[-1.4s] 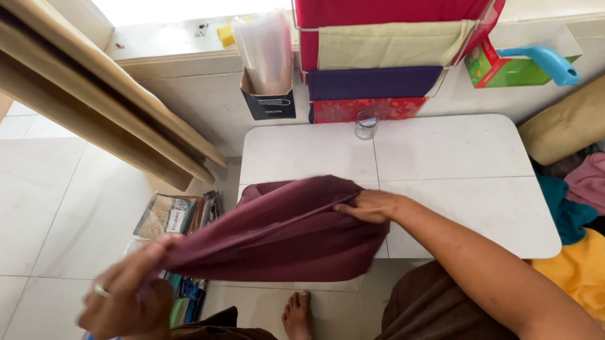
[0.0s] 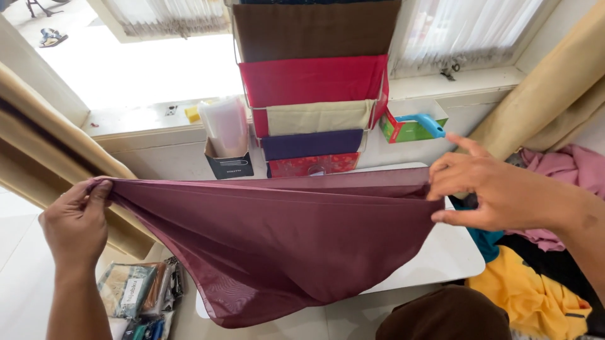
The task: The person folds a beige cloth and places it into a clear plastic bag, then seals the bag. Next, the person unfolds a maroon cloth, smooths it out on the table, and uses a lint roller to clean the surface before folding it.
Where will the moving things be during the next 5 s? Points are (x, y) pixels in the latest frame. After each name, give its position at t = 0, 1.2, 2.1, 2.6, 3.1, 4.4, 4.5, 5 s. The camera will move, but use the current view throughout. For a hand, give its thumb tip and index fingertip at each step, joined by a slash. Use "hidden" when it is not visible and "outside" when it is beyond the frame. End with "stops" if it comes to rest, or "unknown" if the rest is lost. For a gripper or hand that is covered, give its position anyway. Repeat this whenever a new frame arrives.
maroon cloth: (284, 241) (281, 248) (267, 248) (264, 249) (269, 240) (245, 253) (246, 251) (236, 254)
left hand: (106, 183)/(104, 177) (98, 186)/(102, 181) (95, 195)/(105, 195) (105, 207)/(111, 205) (121, 203)/(127, 201) (81, 215)/(91, 216) stops
right hand: (432, 223)/(432, 213) (434, 243)/(441, 236) (384, 253)/(384, 234) (373, 223)/(376, 218) (371, 218)/(379, 206) (363, 262)/(374, 260) (359, 263)/(369, 268) (343, 272)/(358, 276)

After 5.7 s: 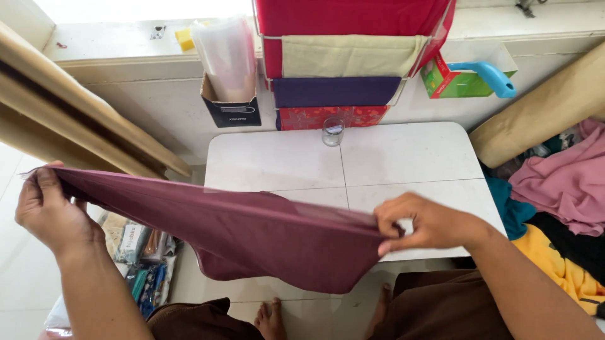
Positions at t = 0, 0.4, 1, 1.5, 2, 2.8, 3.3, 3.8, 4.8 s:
maroon cloth: (255, 227) (260, 218) (308, 235) (323, 236) (307, 223) (299, 195) (289, 164) (314, 186) (283, 169)
left hand: (46, 169)/(60, 169) (87, 148)/(94, 152) (355, 197)/(364, 204) (352, 204)/(355, 204) (357, 224)/(362, 225) (84, 143)/(73, 140) outside (102, 125)/(92, 132) (244, 102)/(244, 97)
right hand: (379, 256)/(403, 237) (393, 230)/(390, 229) (370, 211)/(368, 211) (377, 213)/(384, 209) (374, 224)/(378, 219) (537, 104)/(530, 102) unknown

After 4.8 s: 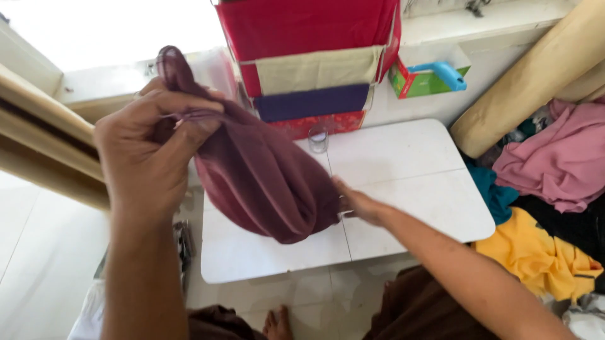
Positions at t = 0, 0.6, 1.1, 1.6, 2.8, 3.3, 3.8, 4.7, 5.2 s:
maroon cloth: (265, 175) (261, 194) (307, 240) (264, 176) (320, 221) (279, 118) (317, 209) (302, 226) (298, 164)
left hand: (214, 117)/(212, 112) (198, 129)/(195, 123) (329, 202)/(331, 199) (75, 154)/(65, 156) (120, 173)/(121, 172) (64, 101)/(52, 108) (134, 296)/(145, 289) (179, 258)/(185, 261) (150, 150)/(149, 151)
right hand: (334, 180)/(323, 198) (382, 171)/(384, 158) (323, 191)/(320, 177) (476, 91)/(479, 81) (308, 285)/(296, 290) (417, 167)/(419, 166) (295, 315)/(277, 315) (442, 208)/(435, 208) (451, 90)/(446, 86)

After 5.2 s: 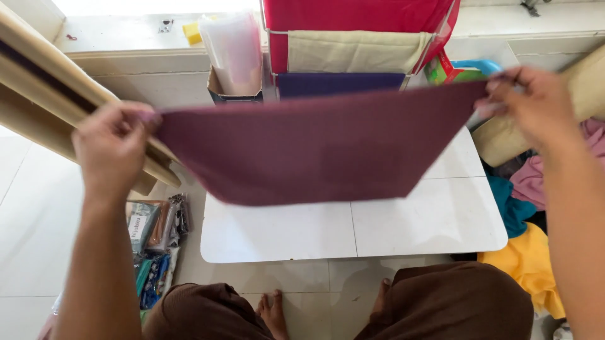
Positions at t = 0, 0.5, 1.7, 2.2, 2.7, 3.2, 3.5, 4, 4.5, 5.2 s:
maroon cloth: (317, 151) (329, 173) (334, 208) (330, 210) (333, 211) (331, 208) (323, 209) (323, 209) (330, 210) (333, 218)
left hand: (155, 116)/(154, 117) (209, 248)/(217, 243) (306, 177)/(293, 157) (210, 171)/(214, 172) (234, 161)/(223, 172) (195, 157)/(202, 164) (190, 165)/(168, 164) (300, 297)/(269, 298) (278, 271)/(275, 276) (226, 239)/(214, 220)
right hand: (492, 88)/(488, 84) (503, 180)/(493, 174) (366, 153)/(363, 140) (381, 150)/(379, 147) (382, 159)/(382, 157) (385, 156)/(384, 152) (401, 154)/(402, 144) (451, 267)/(455, 272) (435, 266)/(435, 255) (481, 226)/(471, 213)

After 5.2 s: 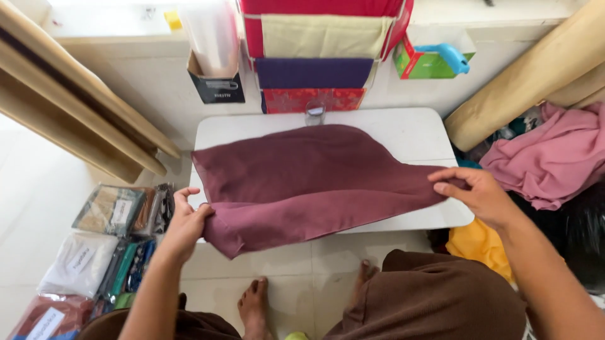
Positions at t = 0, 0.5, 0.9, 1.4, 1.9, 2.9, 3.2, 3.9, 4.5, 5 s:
maroon cloth: (307, 189) (280, 164) (278, 143) (301, 145) (293, 117) (296, 108) (302, 79) (301, 159) (301, 186) (308, 180)
left hand: (208, 208)/(197, 192) (193, 168)/(183, 166) (307, 164)/(277, 107) (271, 154)/(256, 128) (96, 107)/(121, 100) (115, 77)/(115, 60) outside (121, 214)/(140, 198) (189, 204)/(193, 212) (227, 134)/(228, 133)
right hand: (437, 190)/(430, 179) (395, 118)/(384, 106) (327, 82)/(319, 78) (361, 52)/(360, 48) outside (502, 1)/outside (309, 231)/(309, 220) (246, 303)/(255, 293) (408, 198)/(407, 204) (391, 148)/(390, 145)

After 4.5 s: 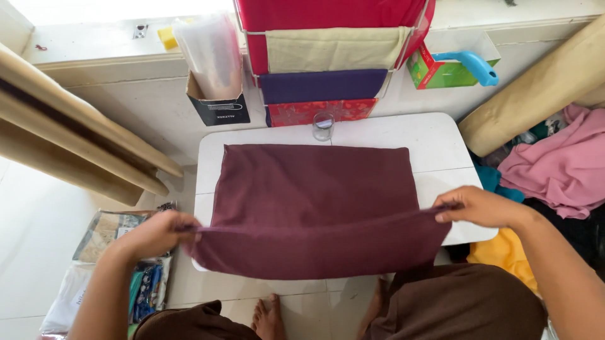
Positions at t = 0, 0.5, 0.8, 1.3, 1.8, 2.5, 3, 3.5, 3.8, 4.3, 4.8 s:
maroon cloth: (317, 208) (320, 194) (321, 192) (318, 192) (321, 192) (318, 199) stops
lint roller with blue handle: (468, 60) (468, 60) (468, 60) (468, 60) (468, 60) (468, 60) (468, 60) (492, 44) (414, 210) (394, 138) (430, 232)
left hand: (197, 235)/(202, 243) (232, 148)/(233, 146) (226, 143)/(217, 137) (235, 242)/(241, 219) (259, 256)/(242, 252) (253, 225)/(261, 188) (248, 201)/(247, 170) (256, 200)/(252, 170) (262, 216)/(250, 176) (254, 220)/(247, 177) (245, 226)/(243, 182)
right hand: (436, 218)/(434, 224) (409, 157)/(407, 154) (407, 150)/(419, 128) (415, 247)/(398, 224) (431, 223)/(423, 221) (391, 225)/(385, 201) (445, 65)/(485, 41) (508, 69)/(513, 48) (437, 218)/(430, 202) (409, 148)/(408, 137) (449, 231)/(445, 219)

